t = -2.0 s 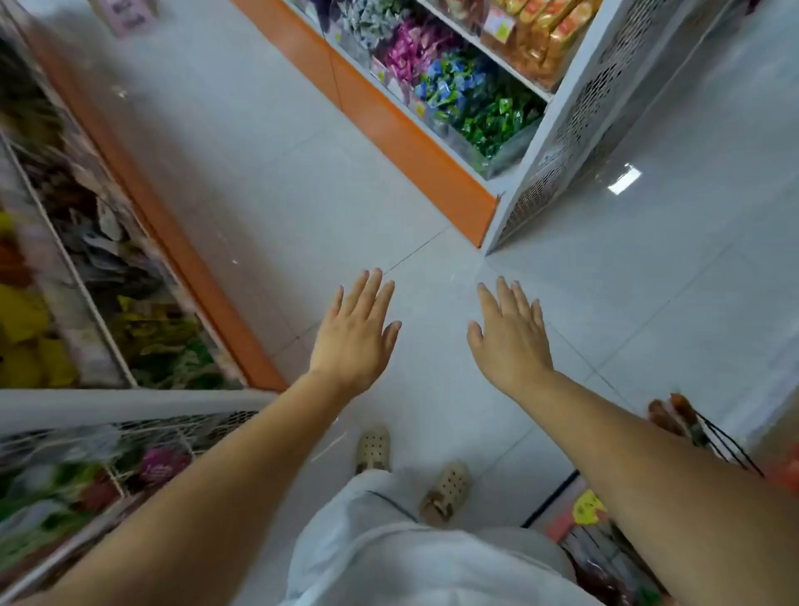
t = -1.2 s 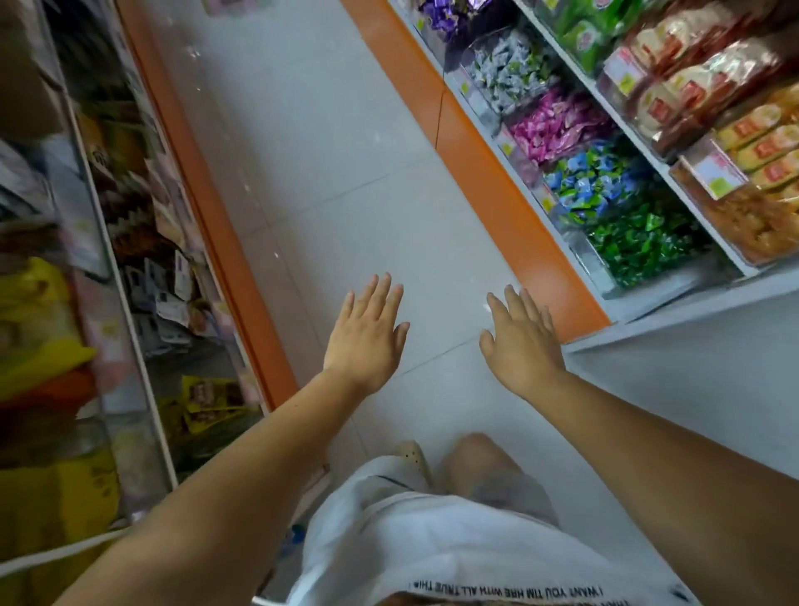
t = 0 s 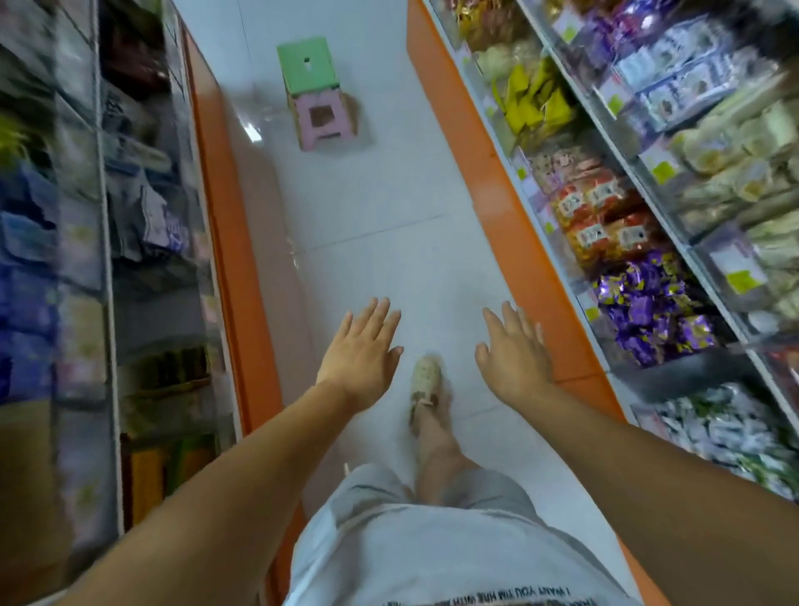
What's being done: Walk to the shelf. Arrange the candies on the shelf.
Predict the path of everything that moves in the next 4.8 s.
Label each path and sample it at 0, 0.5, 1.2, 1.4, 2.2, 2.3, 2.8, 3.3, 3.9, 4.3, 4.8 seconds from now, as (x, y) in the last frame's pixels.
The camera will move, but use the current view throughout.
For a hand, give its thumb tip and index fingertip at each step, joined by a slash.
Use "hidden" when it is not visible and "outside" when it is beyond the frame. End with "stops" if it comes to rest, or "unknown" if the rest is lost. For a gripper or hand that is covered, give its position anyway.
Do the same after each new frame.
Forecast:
left hand: (398, 339)/(394, 301) (342, 98)/(339, 77) outside outside outside outside outside outside outside outside outside
right hand: (484, 337)/(490, 303) (416, 111)/(423, 94) outside outside outside outside outside outside outside outside outside

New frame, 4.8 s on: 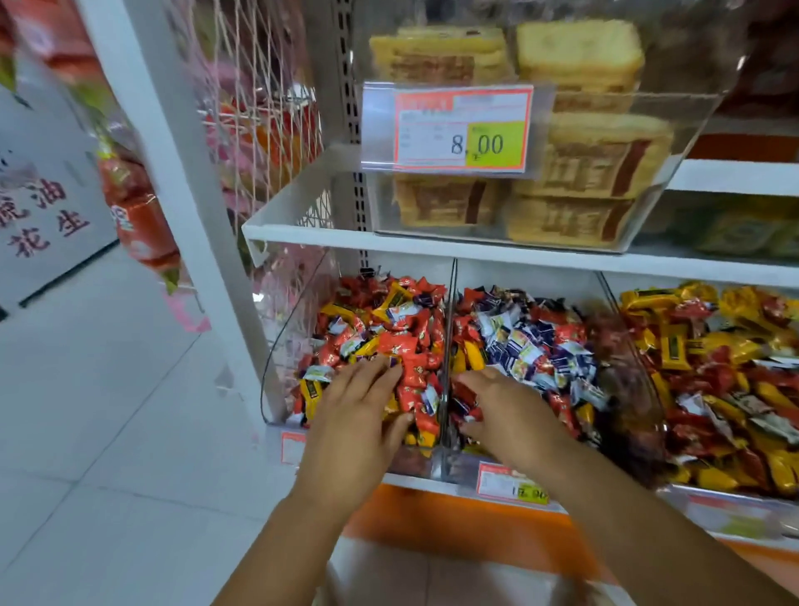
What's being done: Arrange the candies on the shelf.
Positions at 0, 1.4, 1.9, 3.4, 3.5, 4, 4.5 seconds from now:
purple and white wrapped candy: hidden (358, 370) (490, 303) hidden hidden hidden hidden
purple and white wrapped candy: (403, 311) (403, 311) (403, 311) (402, 310) (388, 308) (389, 329) (495, 310)
purple and white wrapped candy: hidden hidden hidden (348, 329) (347, 329) (354, 337) (440, 312)
left hand: (408, 417)/(396, 372) (357, 389)/(345, 342) (375, 387)/(366, 345) (350, 331)/(349, 313) (351, 331)/(353, 319) (356, 338)/(360, 321) (450, 319)/(437, 298)
right hand: (461, 422)/(452, 366) (362, 364)/(347, 342) (488, 308)/(490, 279) (389, 312)/(384, 307) (380, 310)/(370, 300) (381, 330)/(383, 322) (479, 307)/(470, 291)

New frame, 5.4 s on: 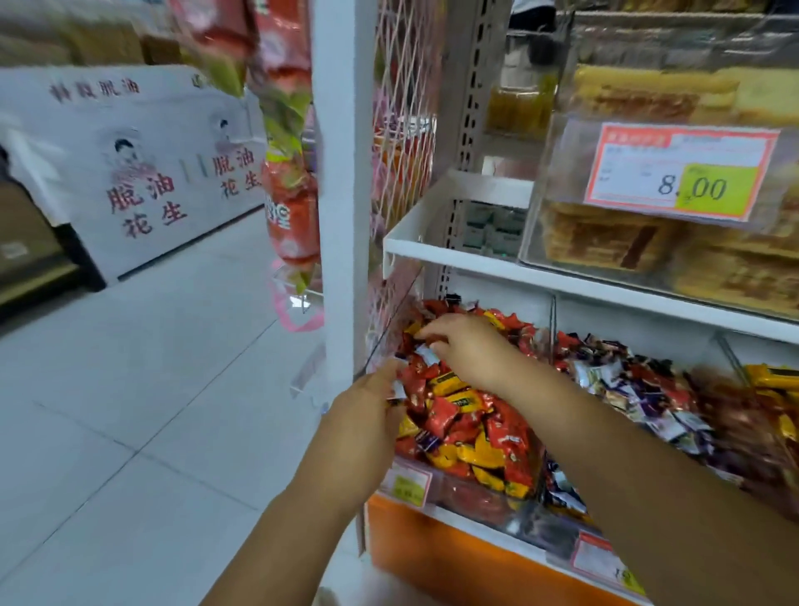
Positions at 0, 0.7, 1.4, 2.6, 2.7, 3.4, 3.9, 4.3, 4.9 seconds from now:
purple and white wrapped candy: (427, 355) (505, 363) (613, 374) hidden hidden hidden hidden hidden hidden
purple and white wrapped candy: (397, 390) (391, 389) hidden (435, 402) (478, 382) hidden hidden hidden hidden
bunch of yellow wrapped candies: hidden hidden hidden (466, 393) (466, 393) (466, 393) (475, 437) (478, 405) (479, 405)
left hand: (398, 392)/(404, 343) (388, 394)/(402, 344) (505, 352)/(514, 315) (452, 408)/(444, 399) (487, 391)/(479, 372) (460, 463)/(463, 448) (440, 442)/(444, 403) (409, 430)/(407, 388) (416, 430)/(412, 382)
right hand: (435, 343)/(416, 331) (399, 360)/(403, 356) (633, 361)/(624, 349) (510, 413)/(494, 400) (518, 403)/(503, 383) (519, 439)/(506, 431) (457, 436)/(453, 405) (476, 417)/(471, 384) (473, 409)/(455, 372)

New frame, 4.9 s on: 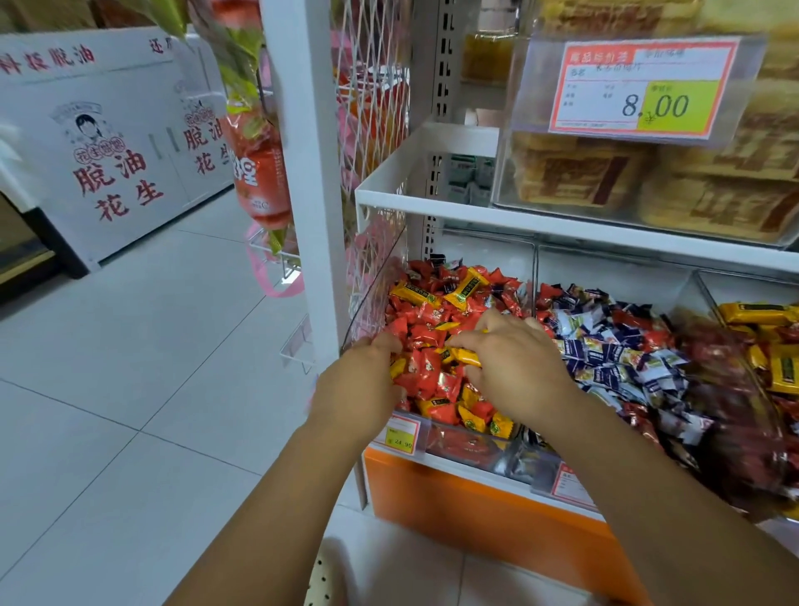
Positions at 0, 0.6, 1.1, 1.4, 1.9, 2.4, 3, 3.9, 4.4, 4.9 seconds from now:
bunch of yellow wrapped candies: (463, 356) (461, 348) (508, 330) (483, 342) (432, 358) (683, 339) outside hidden hidden hidden
bunch of yellow wrapped candies: (397, 366) (407, 321) (441, 329) (409, 301) (389, 328) (604, 330) hidden hidden hidden hidden
yellow wrapped candy: hidden hidden hidden (470, 418) (470, 418) (470, 418) (470, 418) (470, 418) (472, 405) (492, 339)
left hand: (404, 384)/(398, 339) (417, 330)/(414, 299) (444, 332)/(444, 305) (423, 304)/(421, 273) (402, 332)/(401, 302) (639, 337)/(634, 295) outside (443, 410)/(444, 401) (455, 403)/(440, 393) (455, 393)/(454, 372)
right hand: (458, 360)/(439, 326) (445, 351)/(442, 332) (487, 330)/(473, 313) (462, 347)/(441, 335) (442, 361)/(429, 338) (687, 341)/(689, 304) outside (464, 409)/(443, 392) (468, 373)/(457, 377) (507, 320)/(505, 321)

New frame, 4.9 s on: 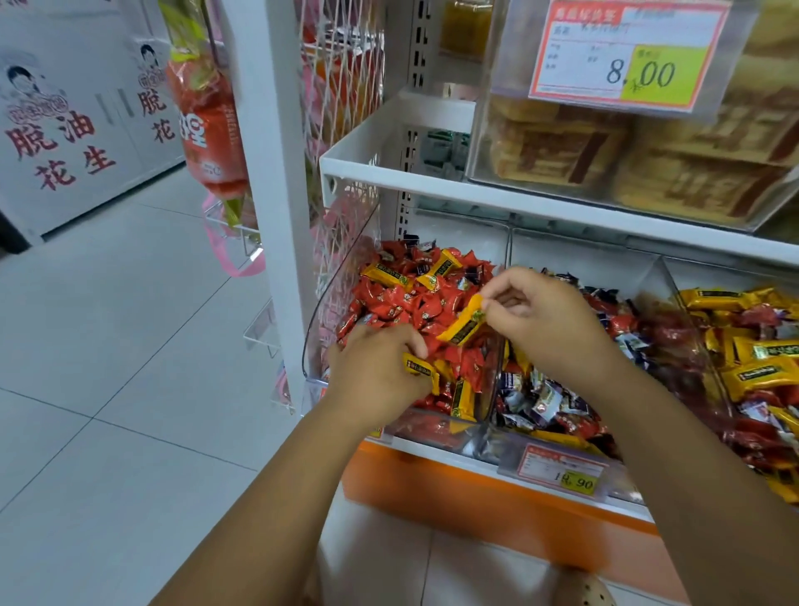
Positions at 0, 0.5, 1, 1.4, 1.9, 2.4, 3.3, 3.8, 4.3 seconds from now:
yellow wrapped candy: (464, 322) (509, 311) (551, 319) (541, 331) (559, 343) (549, 382) (758, 378) stops
yellow wrapped candy: (422, 371) (419, 360) (417, 348) (436, 347) (428, 348) (498, 329) (771, 355) stops
left hand: (426, 377)/(425, 355) (468, 379)/(445, 398) (434, 352)/(408, 369) (462, 358)/(441, 361) (455, 358)/(424, 370) (563, 346)/(551, 360) (714, 324)/(736, 300) (490, 373)/(503, 330) (442, 370)/(450, 332)
right hand: (480, 302)/(477, 304) (535, 287)/(535, 288) (586, 291)/(578, 292) (561, 277)/(534, 288) (571, 291)/(555, 304) (569, 318)/(549, 306) outside (578, 392)/(570, 329) (550, 369)/(549, 362)

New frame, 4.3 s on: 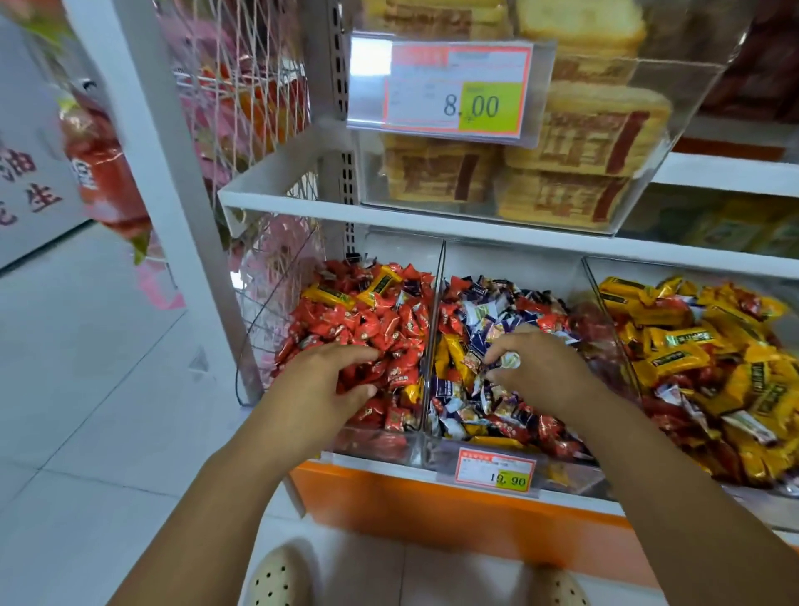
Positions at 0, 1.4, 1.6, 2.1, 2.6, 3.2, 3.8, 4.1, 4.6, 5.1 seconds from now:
red wrapped candy: (458, 287) (458, 287) (454, 316) (490, 267) (403, 281) hidden hidden hidden hidden hidden
yellow candy with black label: (380, 285) (380, 285) (380, 285) (380, 285) (380, 285) (376, 293) (372, 265) (614, 311) hidden hidden
yellow candy with black label: (328, 297) (328, 297) (328, 297) (328, 297) (328, 297) (328, 297) (354, 254) (596, 299) hidden hidden
left hand: (374, 385)/(382, 346) (383, 341)/(389, 312) (367, 335)/(372, 307) (332, 340)/(337, 310) (323, 343)/(324, 308) (320, 339)/(323, 299) (327, 337)/(326, 297) (459, 335)/(463, 296) (409, 344)/(405, 303) (351, 372)/(332, 308)
right hand: (484, 373)/(483, 366) (443, 338)/(443, 308) (451, 328)/(444, 308) (470, 274)/(472, 264) (388, 293)/(385, 256) (381, 289)/(365, 279) (351, 268)/(351, 252) (603, 317)/(595, 317) (524, 308)/(504, 294) (377, 325)/(370, 310)

